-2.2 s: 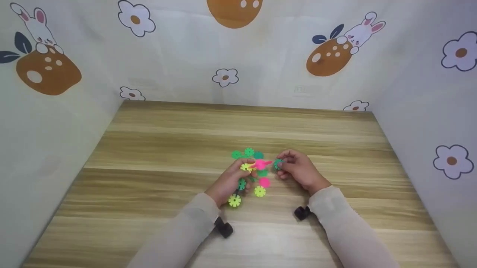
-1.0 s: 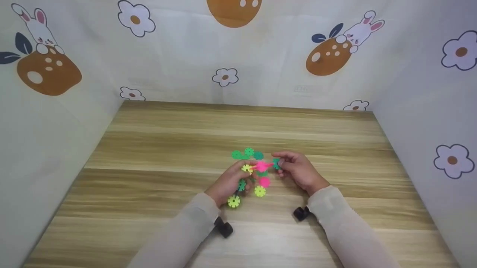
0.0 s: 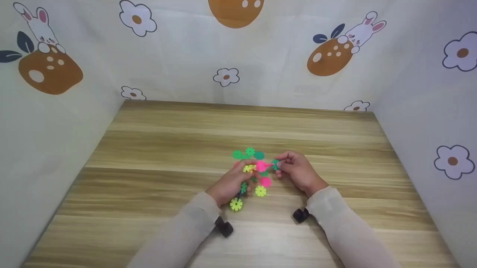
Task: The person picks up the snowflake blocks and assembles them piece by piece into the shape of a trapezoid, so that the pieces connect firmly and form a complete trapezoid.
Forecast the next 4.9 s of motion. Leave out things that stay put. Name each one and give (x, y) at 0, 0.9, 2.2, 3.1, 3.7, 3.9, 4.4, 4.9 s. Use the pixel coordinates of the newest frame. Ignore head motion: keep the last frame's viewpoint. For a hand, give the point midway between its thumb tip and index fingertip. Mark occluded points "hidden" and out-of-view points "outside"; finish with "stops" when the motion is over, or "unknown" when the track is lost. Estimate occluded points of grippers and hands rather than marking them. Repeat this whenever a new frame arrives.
multicolored snowflake block chain: (248, 170) (248, 171) (249, 170) (249, 171) (249, 170) (248, 171) (242, 172) (242, 178)
teal snowflake block: (276, 165) (275, 163) (278, 161) (278, 163) (279, 164) (277, 162) (267, 157) (261, 156)
right hand: (273, 164) (274, 163) (268, 163) (267, 169) (267, 167) (266, 163) (265, 176) (258, 195)

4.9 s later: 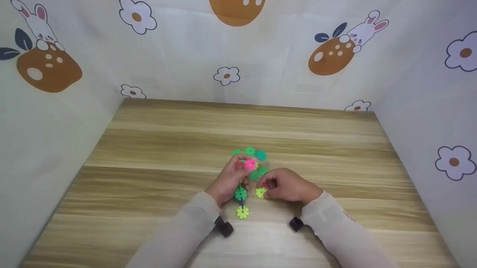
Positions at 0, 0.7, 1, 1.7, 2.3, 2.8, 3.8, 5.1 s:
multicolored snowflake block chain: (242, 177) (243, 182) (243, 183) (244, 185) (245, 184) (246, 185) stops
yellow snowflake block: (261, 193) (265, 173) (266, 170) stops
right hand: (258, 195) (262, 174) (265, 168) (266, 165) (268, 165) (265, 165) (262, 166) (262, 165)

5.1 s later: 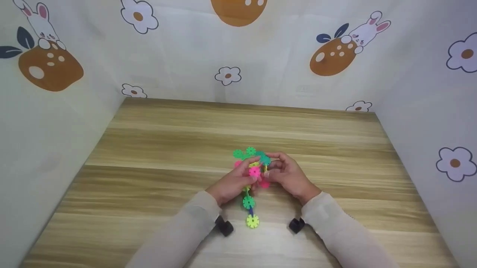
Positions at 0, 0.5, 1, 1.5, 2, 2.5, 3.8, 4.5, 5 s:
teal snowflake block: (265, 160) (265, 160) (265, 160) (264, 159) (253, 153) (253, 153) (261, 158) (262, 161) (255, 156)
yellow snowflake block: (265, 169) (266, 169) (266, 169) (265, 168) (257, 161) (256, 161) (263, 167) (265, 169) (258, 164)
pink snowflake block: (264, 183) (264, 183) (264, 183) (264, 183) (264, 183) (265, 185) (264, 176) (266, 178) (261, 173)
left hand: (257, 170) (256, 170) (256, 170) (255, 169) (247, 163) (248, 159) (254, 164) (256, 166) (251, 163)
right hand: (262, 166) (262, 166) (262, 167) (263, 165) (263, 181) (262, 188) (263, 165) (264, 169) (267, 169)

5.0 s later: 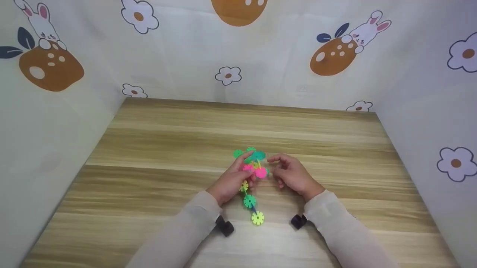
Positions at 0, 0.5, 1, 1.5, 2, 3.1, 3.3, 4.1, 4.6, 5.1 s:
green snowflake block: hidden (267, 179) (266, 180) (266, 178) (265, 181) (260, 186) (260, 186) (263, 186) (263, 180) (263, 178)
right hand: (267, 169) (265, 181) (266, 182) (266, 181) (265, 181) (262, 176) (262, 177) (263, 189) (261, 183) (262, 181)

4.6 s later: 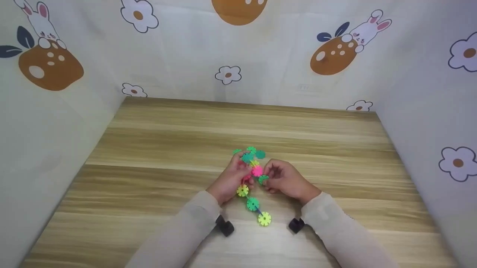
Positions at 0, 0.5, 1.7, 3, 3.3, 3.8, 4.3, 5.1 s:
teal snowflake block: (260, 154) (260, 154) (260, 154) (265, 176) (267, 179) stops

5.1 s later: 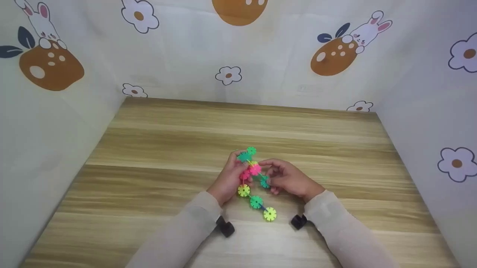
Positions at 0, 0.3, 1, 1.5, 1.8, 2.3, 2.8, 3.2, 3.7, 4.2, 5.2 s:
teal snowflake block: (244, 157) (242, 157) (236, 154) stops
yellow snowflake block: (250, 163) (248, 162) (242, 159) stops
pink snowflake block: (255, 170) (253, 169) (249, 164) stops
green snowflake block: (260, 176) (259, 175) (255, 170) (254, 168) stops
teal snowflake block: (265, 182) (264, 181) (261, 176) (260, 173) stops
yellow snowflake block: hidden (254, 163) (271, 174) stops
left hand: (245, 159) (243, 159) (236, 155) stops
right hand: (260, 175) (264, 175) (268, 175) (268, 181) (267, 180) (267, 180) (268, 180) (268, 179) (268, 180) (268, 179) (262, 172)

